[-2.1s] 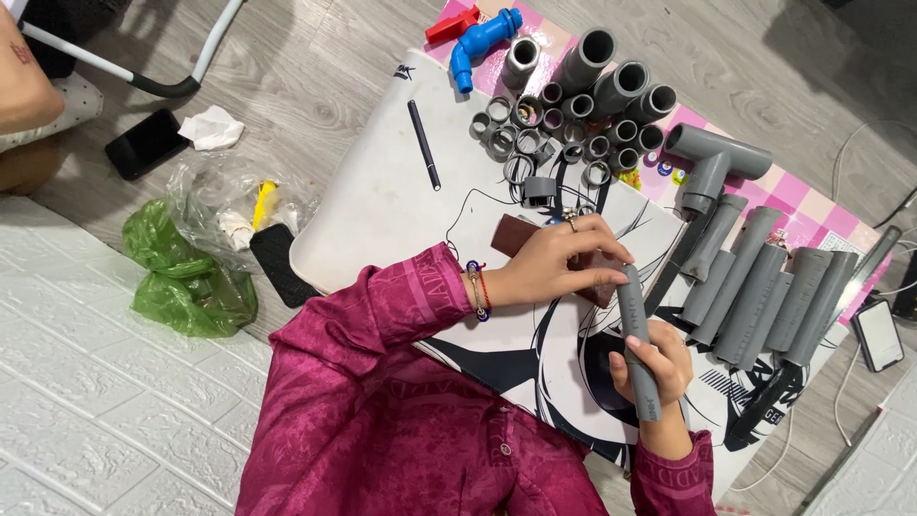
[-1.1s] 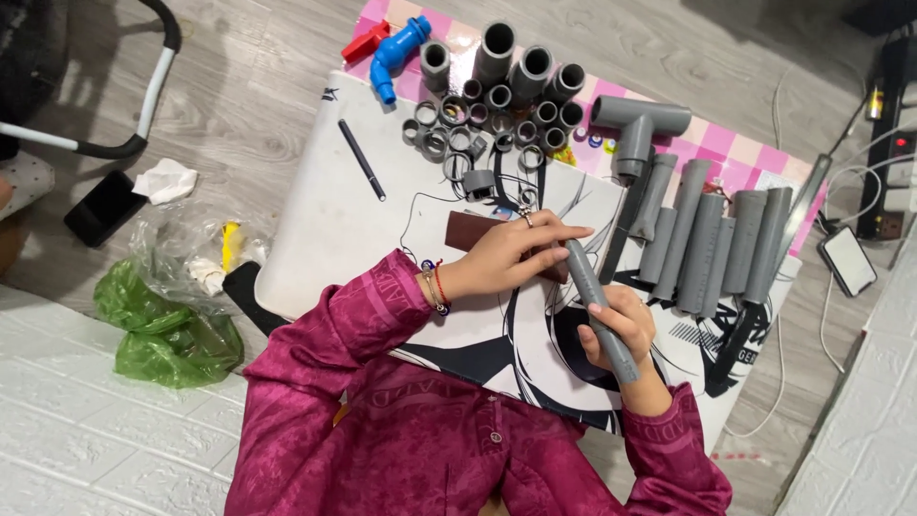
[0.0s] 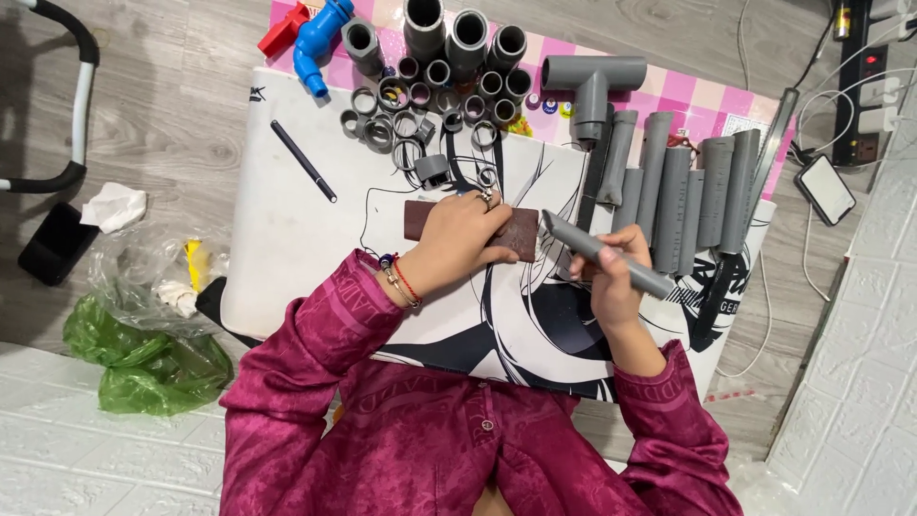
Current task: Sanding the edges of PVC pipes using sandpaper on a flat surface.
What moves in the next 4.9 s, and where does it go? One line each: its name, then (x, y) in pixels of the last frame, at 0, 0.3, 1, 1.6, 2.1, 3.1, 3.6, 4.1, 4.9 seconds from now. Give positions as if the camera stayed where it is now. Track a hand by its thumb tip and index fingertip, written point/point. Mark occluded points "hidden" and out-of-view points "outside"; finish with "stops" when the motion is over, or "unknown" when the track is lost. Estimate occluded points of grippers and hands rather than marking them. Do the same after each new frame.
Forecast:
gray PVC pipe with angled tip: (606, 255) (570, 272) (552, 274) (550, 288) (546, 290) (547, 292) (536, 281) (542, 288) (545, 283)
right hand: (610, 246)/(608, 239) (555, 271)/(564, 256) (535, 270)/(546, 260) (533, 286)/(546, 281) (528, 287)/(542, 279) (532, 290)/(551, 297) (522, 273)/(537, 284) (529, 281)/(543, 285) (530, 281)/(544, 270)

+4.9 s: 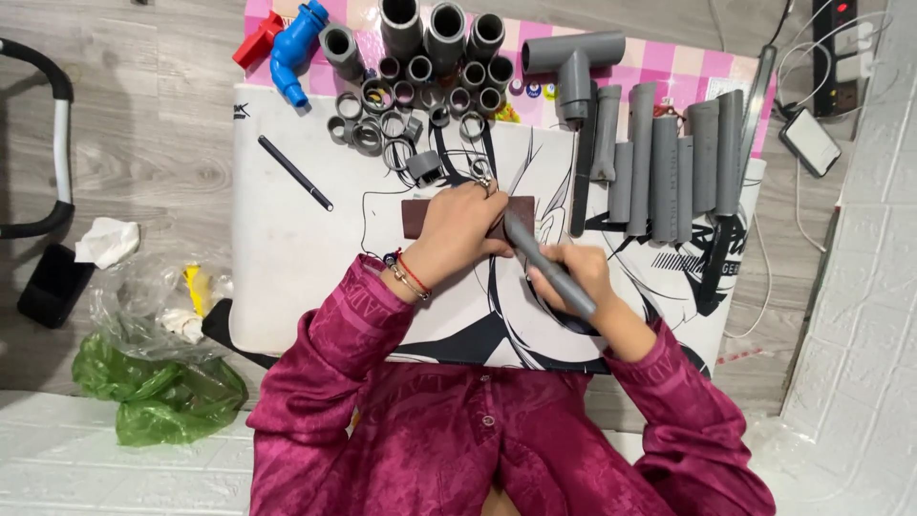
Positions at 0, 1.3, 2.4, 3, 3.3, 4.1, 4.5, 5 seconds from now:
gray PVC pipe with angled tip: (547, 267) (619, 229) (559, 254) (557, 269) (565, 262) (569, 255) stops
left hand: (508, 256)/(496, 211) (535, 235)/(503, 205) (530, 243)/(533, 205) (480, 165)/(485, 131) (479, 186)/(524, 145) (459, 211)/(513, 147) (472, 236)/(514, 169) (493, 247)/(532, 177)
right hand: (532, 266)/(544, 254) (594, 230)/(625, 224) (545, 260)/(544, 259) (538, 277)/(541, 271) (546, 272)/(551, 260) (549, 263)/(555, 252) (551, 264)/(558, 251) (556, 269)/(565, 249)

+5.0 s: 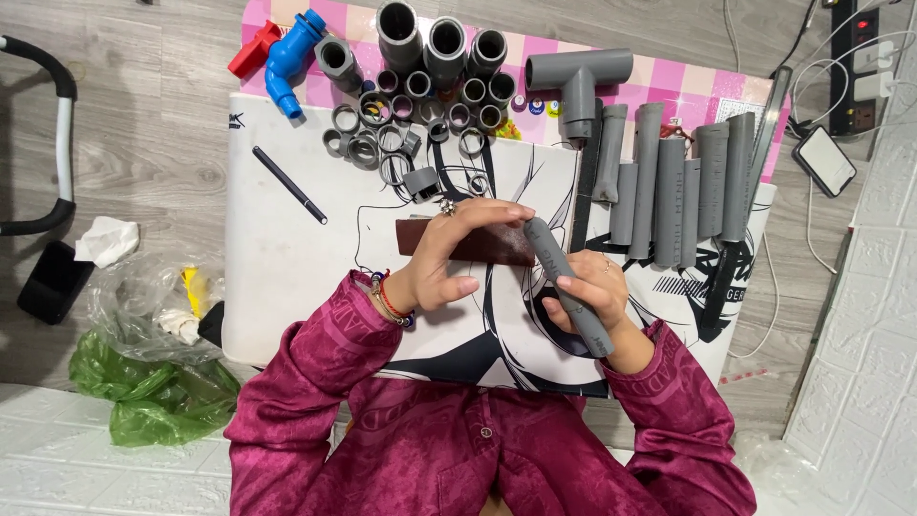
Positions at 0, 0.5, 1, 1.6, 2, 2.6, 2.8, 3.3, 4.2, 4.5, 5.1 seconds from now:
gray PVC pipe with angled tip: (567, 287) (568, 287) (571, 291) (570, 292) (564, 280) (558, 282) (558, 283) (558, 283) (556, 284) (558, 282) (575, 269)
left hand: (478, 283)/(520, 212) (480, 292)/(526, 213) (473, 292)/(515, 216) (475, 300)/(521, 222) (493, 318)/(532, 243) (491, 321)/(529, 235) (487, 317)/(524, 235) stops
right hand: (546, 300)/(556, 281) (548, 305)/(558, 280) (548, 315)/(560, 285) (551, 311)/(561, 282) (537, 287)/(551, 271) (534, 287)/(537, 267) (534, 289)/(537, 270) (534, 289)/(539, 271) (533, 291)/(537, 273) (535, 290)/(540, 271) (551, 279)/(564, 255)

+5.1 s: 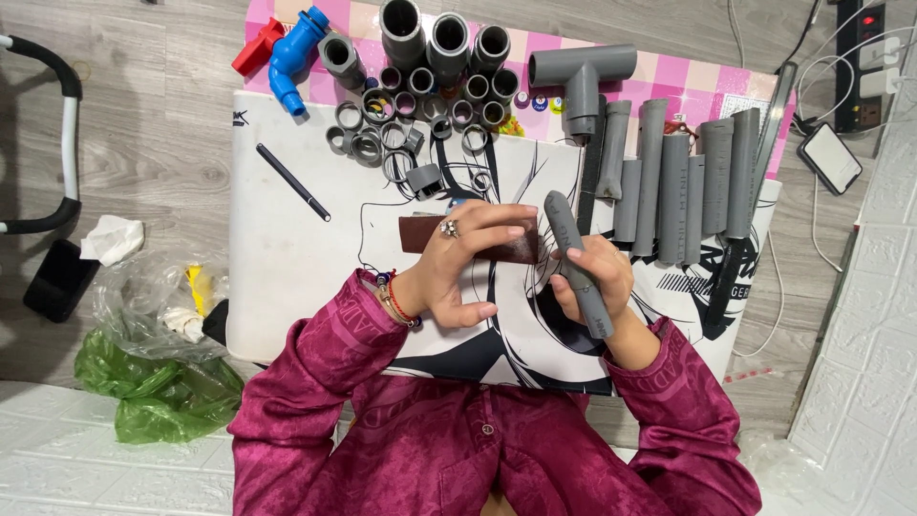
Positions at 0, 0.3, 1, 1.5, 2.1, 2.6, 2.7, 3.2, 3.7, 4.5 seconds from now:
gray PVC pipe with angled tip: (579, 265) (570, 272) stops
right hand: (555, 276)/(567, 251) (549, 282)/(560, 260) (551, 287)/(560, 264) (549, 288)/(558, 265) (549, 290)/(560, 268) (549, 288)/(559, 266) (548, 291)/(559, 266) (543, 296)/(551, 271) (544, 295)/(552, 269) (549, 292)/(557, 266)

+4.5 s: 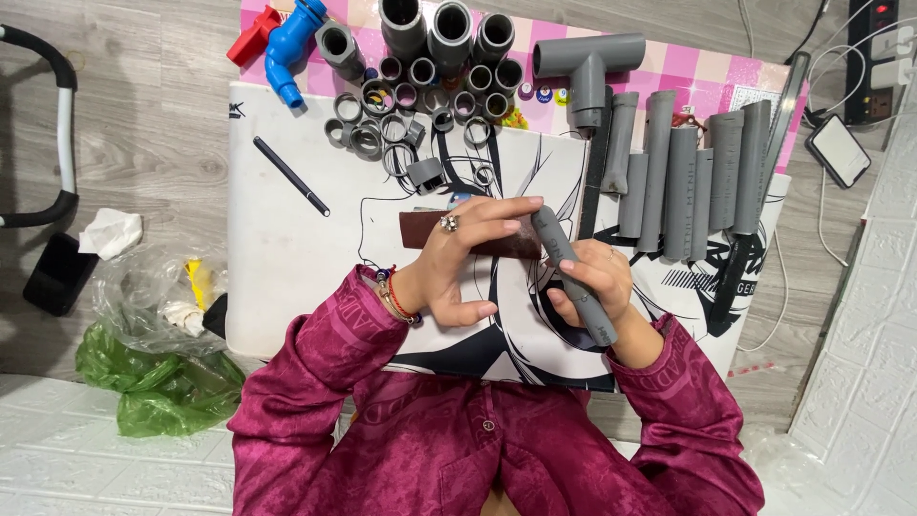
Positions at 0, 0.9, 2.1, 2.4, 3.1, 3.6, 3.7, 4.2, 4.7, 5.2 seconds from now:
gray PVC pipe with angled tip: (573, 275) (573, 275) (573, 282) (573, 280) (572, 280) (575, 312) (575, 320) (574, 315) (582, 306) (582, 267)
left hand: (493, 311)/(521, 226) (499, 315)/(530, 221) (490, 314)/(523, 227) (490, 312)/(521, 226) (525, 237)/(507, 219) (515, 261)/(501, 215) stops
right hand: (552, 289)/(560, 263) (551, 285)/(562, 263) (544, 279)/(558, 259) (544, 278)/(557, 257) (542, 277)/(556, 254) (551, 295)/(560, 300) (550, 301)/(562, 309) (551, 294)/(554, 307) (548, 286)/(566, 281) (542, 255)/(565, 241)

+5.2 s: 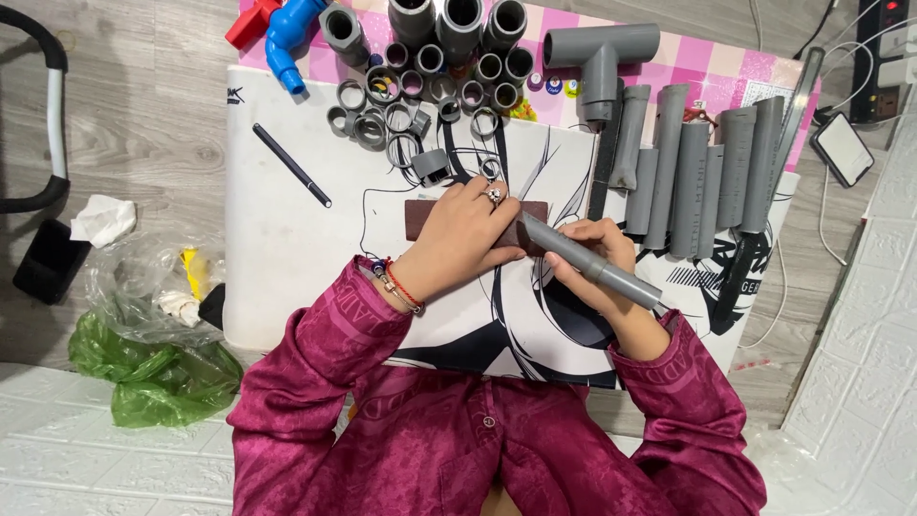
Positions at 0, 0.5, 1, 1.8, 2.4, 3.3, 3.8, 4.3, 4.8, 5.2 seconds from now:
gray PVC pipe with angled tip: (589, 262) (568, 286) (561, 277) (565, 285) (567, 268) (568, 263) (543, 280) (545, 280) (555, 274) (555, 269)
left hand: (518, 256)/(512, 209) (516, 256)/(514, 206) (515, 260)/(512, 205) (511, 259)/(506, 209) (509, 260)/(500, 212) (498, 259)/(494, 213) stops
right hand: (548, 250)/(571, 236) (527, 256)/(537, 249) (517, 243)/(534, 240) (520, 253)/(531, 250) (524, 234)/(538, 230) (502, 250)/(508, 247) (503, 242)/(512, 247) (503, 241)/(515, 236) (511, 236)/(519, 230) (516, 232)/(529, 228)

